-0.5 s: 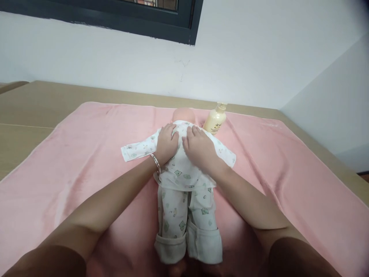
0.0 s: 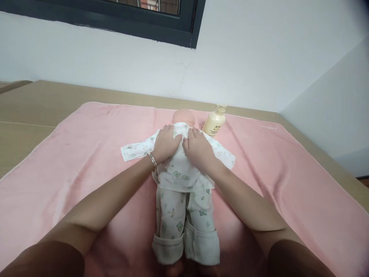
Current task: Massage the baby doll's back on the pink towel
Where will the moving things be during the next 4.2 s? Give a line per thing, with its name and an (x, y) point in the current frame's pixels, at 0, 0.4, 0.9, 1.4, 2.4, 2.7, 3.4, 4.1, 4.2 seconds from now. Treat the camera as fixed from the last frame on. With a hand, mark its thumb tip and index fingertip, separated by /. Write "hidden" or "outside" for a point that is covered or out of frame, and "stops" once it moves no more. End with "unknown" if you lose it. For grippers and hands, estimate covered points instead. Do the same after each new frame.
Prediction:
left hand: (179, 134)/(177, 130) (184, 142)/(181, 130) (181, 142)/(181, 136) (182, 138)/(181, 136) (181, 134)/(179, 134) (179, 135)/(178, 138) (183, 135)/(181, 138) (180, 136)/(178, 130) (182, 137)/(180, 132)

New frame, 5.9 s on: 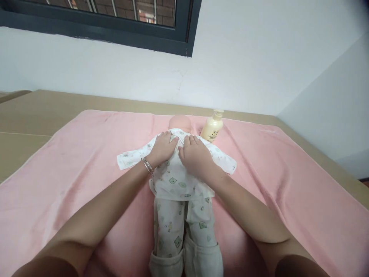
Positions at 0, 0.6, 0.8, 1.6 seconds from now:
left hand: (176, 138)/(176, 141) (155, 116)/(156, 110) (150, 109)/(151, 103) unknown
right hand: (181, 146)/(187, 137) (183, 142)/(182, 117) (179, 144)/(179, 129) (210, 115)/(226, 86)

